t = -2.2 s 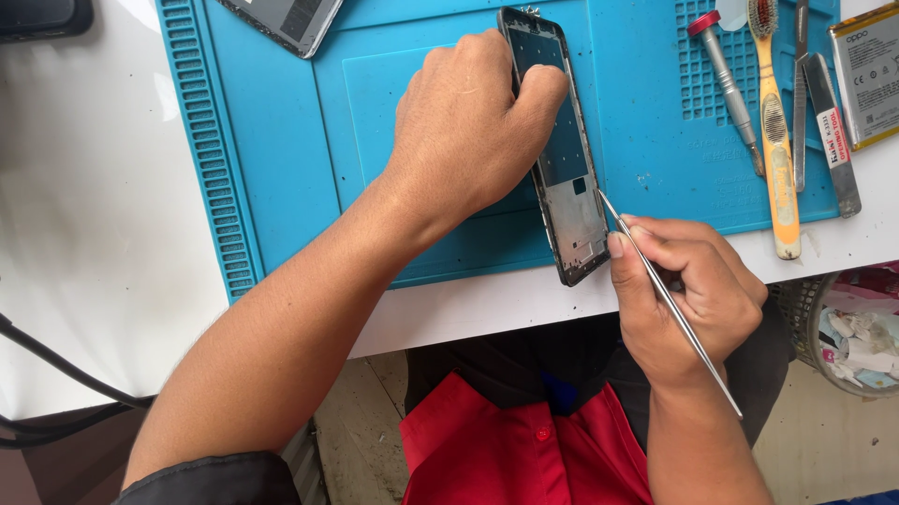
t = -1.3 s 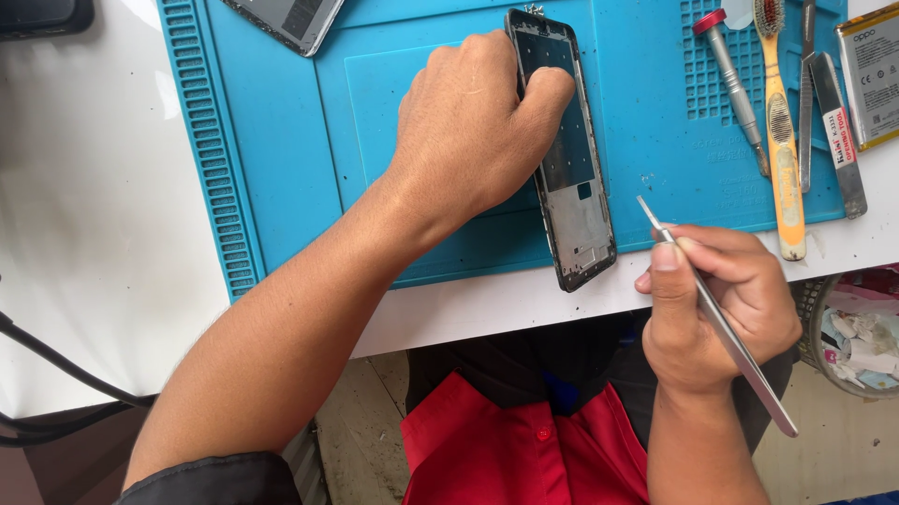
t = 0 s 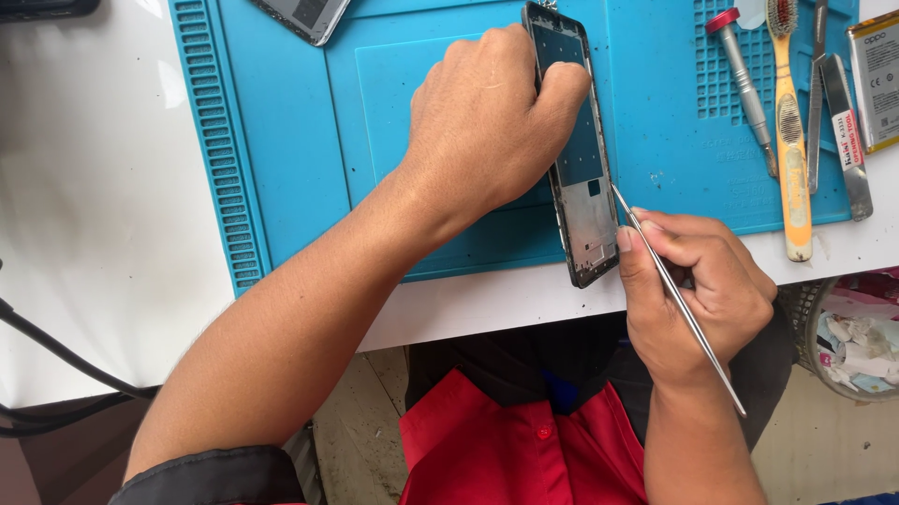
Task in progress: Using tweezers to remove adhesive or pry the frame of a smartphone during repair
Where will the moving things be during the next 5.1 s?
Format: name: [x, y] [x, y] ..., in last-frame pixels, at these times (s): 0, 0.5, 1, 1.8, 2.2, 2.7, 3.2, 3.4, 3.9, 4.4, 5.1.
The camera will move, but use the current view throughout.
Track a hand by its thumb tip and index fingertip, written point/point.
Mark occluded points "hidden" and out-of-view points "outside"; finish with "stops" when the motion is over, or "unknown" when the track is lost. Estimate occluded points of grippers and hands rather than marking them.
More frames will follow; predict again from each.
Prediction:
slim flat steel tweezer-like tool: [678, 299] [673, 286] [744, 294] [743, 298] [727, 297] [691, 300] [722, 271] [731, 298] [705, 302] [726, 283] [720, 301]
right hand: [626, 221]/[643, 239] [623, 210]/[638, 220] [660, 215]/[677, 230] [664, 217]/[681, 234] [644, 220]/[665, 232] [630, 219]/[652, 243] [660, 194]/[681, 204] [651, 215]/[670, 233] [633, 219]/[657, 243] [661, 206]/[678, 218] [641, 219]/[660, 237]

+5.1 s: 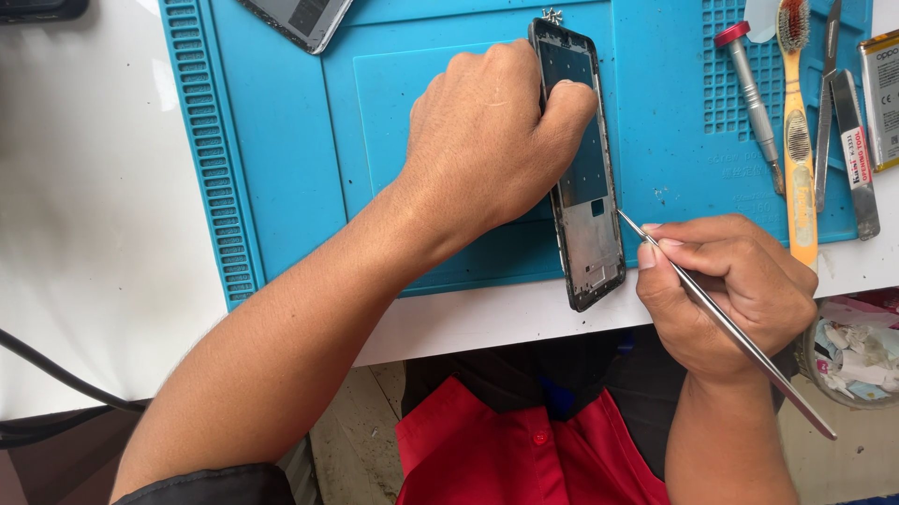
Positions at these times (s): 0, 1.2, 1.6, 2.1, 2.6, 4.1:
slim flat steel tweezer-like tool: [726, 324] [738, 318] [736, 321] [727, 317] [709, 299] [735, 300]
right hand: [646, 236]/[665, 255] [656, 228]/[673, 246] [652, 232]/[669, 250] [648, 227]/[666, 249] [638, 217]/[661, 235] [663, 221]/[686, 231]

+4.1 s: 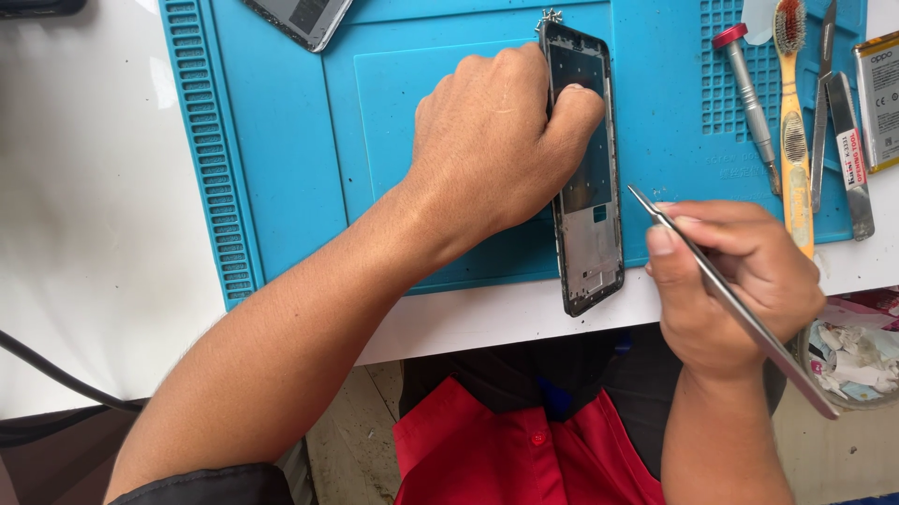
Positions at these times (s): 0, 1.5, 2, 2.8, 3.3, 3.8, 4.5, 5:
black and silver smartphone frame: [586, 168] [625, 187] [635, 204] [633, 210] [647, 223] [629, 214] [637, 230] [639, 220]
slim flat steel tweezer-like tool: [732, 300] [815, 347] [816, 333] [815, 323] [826, 283] [813, 307] [828, 273] [841, 283]
left hand: [572, 98]/[517, 131] [605, 106]/[549, 149] [623, 128]/[569, 162] [623, 129]/[567, 167] [638, 146]/[572, 179] [619, 132]/[558, 169] [631, 158]/[565, 186] [627, 146]/[569, 179]
right hand: [660, 222]/[683, 232] [690, 243]/[668, 236] [705, 215]/[716, 283] [698, 238]/[681, 251] [723, 201]/[745, 281] [685, 265]/[688, 189] [720, 201]/[715, 273] [697, 216]/[679, 216]

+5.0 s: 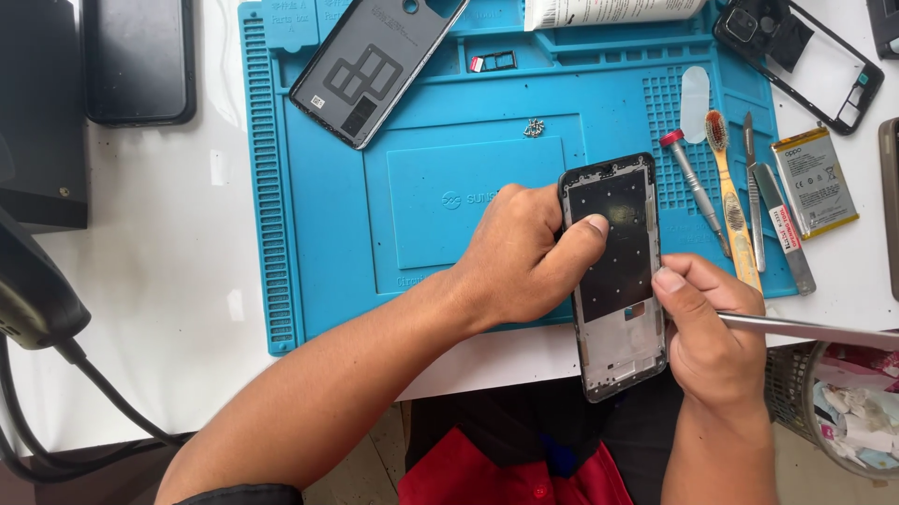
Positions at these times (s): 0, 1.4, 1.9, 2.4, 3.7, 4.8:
slim flat steel tweezer-like tool: [787, 328] [768, 311] [770, 325] [764, 316] [755, 271] [733, 251]
left hand: [595, 220]/[555, 244] [596, 223]/[558, 242] [592, 217]/[547, 236] [603, 231]/[560, 245] [597, 227]/[559, 240] [615, 230]/[584, 271]
right hand: [666, 274]/[653, 274] [664, 259]/[662, 304] [676, 294]/[644, 279] [666, 278]/[660, 309] [664, 263]/[666, 302] [663, 252]/[646, 280]

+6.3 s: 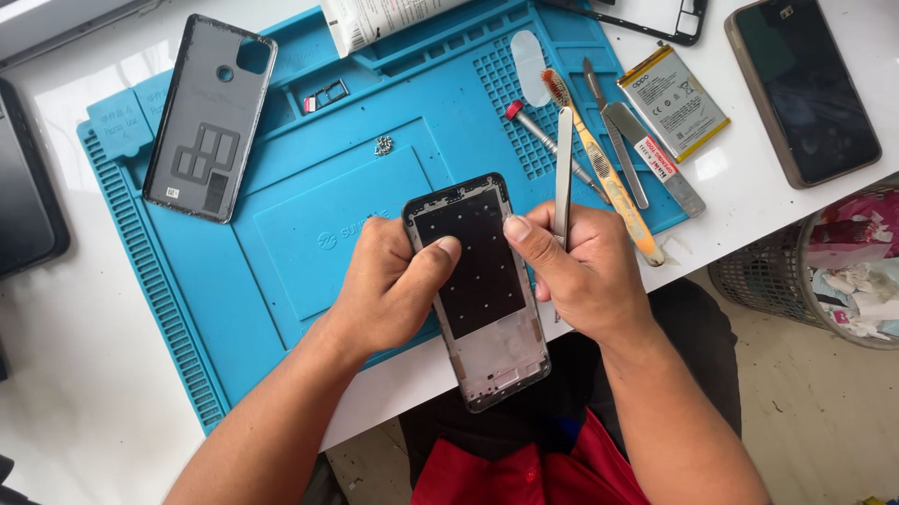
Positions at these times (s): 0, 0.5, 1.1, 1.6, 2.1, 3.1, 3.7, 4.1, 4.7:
black and silver smartphone frame: [478, 292] [480, 290] [487, 304] [488, 298] [491, 305] [491, 306] [483, 309] [486, 308] [489, 301]
slim flat steel tweezer-like tool: [562, 208] [576, 206] [574, 198] [582, 207] [565, 203] [586, 201] [594, 200] [595, 199] [607, 203]
left hand: [448, 234]/[434, 285] [448, 241]/[430, 286] [455, 252]/[432, 297] [454, 254]/[423, 279] [457, 266]/[430, 287] [458, 269]/[430, 292] [448, 262]/[417, 281] [450, 263]/[425, 288] [466, 260]/[435, 285]
right hand: [511, 219]/[512, 256] [519, 229]/[520, 240] [552, 203]/[538, 273] [532, 234]/[534, 251] [527, 206]/[552, 268] [535, 223]/[538, 233] [545, 229]/[538, 212] [531, 229]/[537, 237] [526, 221]/[540, 233]

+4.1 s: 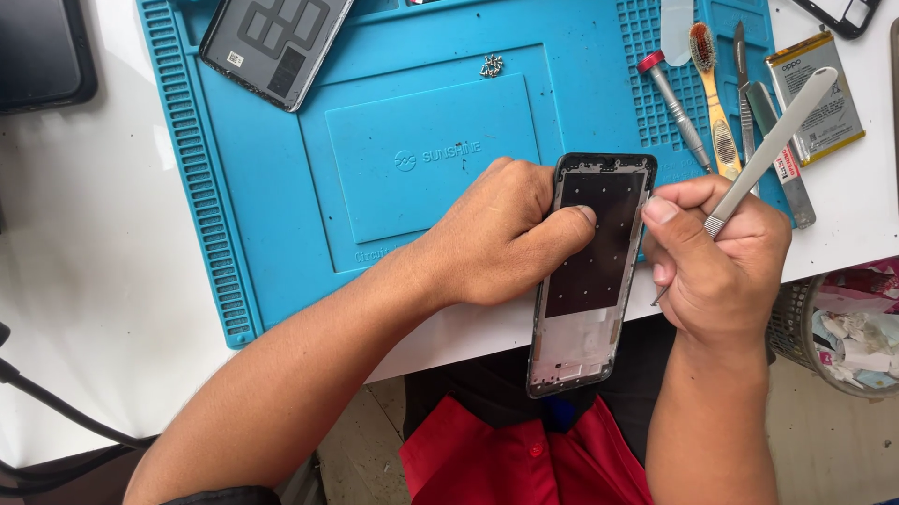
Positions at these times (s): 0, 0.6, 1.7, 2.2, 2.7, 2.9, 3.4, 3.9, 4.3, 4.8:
black and silver smartphone frame: [589, 275] [587, 269] [567, 261] [566, 262] [571, 254] [575, 252] [571, 256] stops
slim flat steel tweezer-like tool: [746, 182] [758, 190] [891, 327] [872, 306] [850, 282] [748, 181] [693, 173] [677, 176] [686, 191] [685, 189]
left hand: [579, 216]/[539, 238] [587, 217]/[539, 237] [556, 202]/[500, 218] [564, 205]/[514, 221] [572, 186]/[511, 211] [583, 167]/[523, 213] [586, 178]/[526, 219] [590, 183]/[530, 223] [588, 187]/[534, 228] [587, 184]/[527, 223]
right hand: [653, 200]/[652, 211] [648, 190]/[655, 208] [804, 325]/[878, 309] unknown

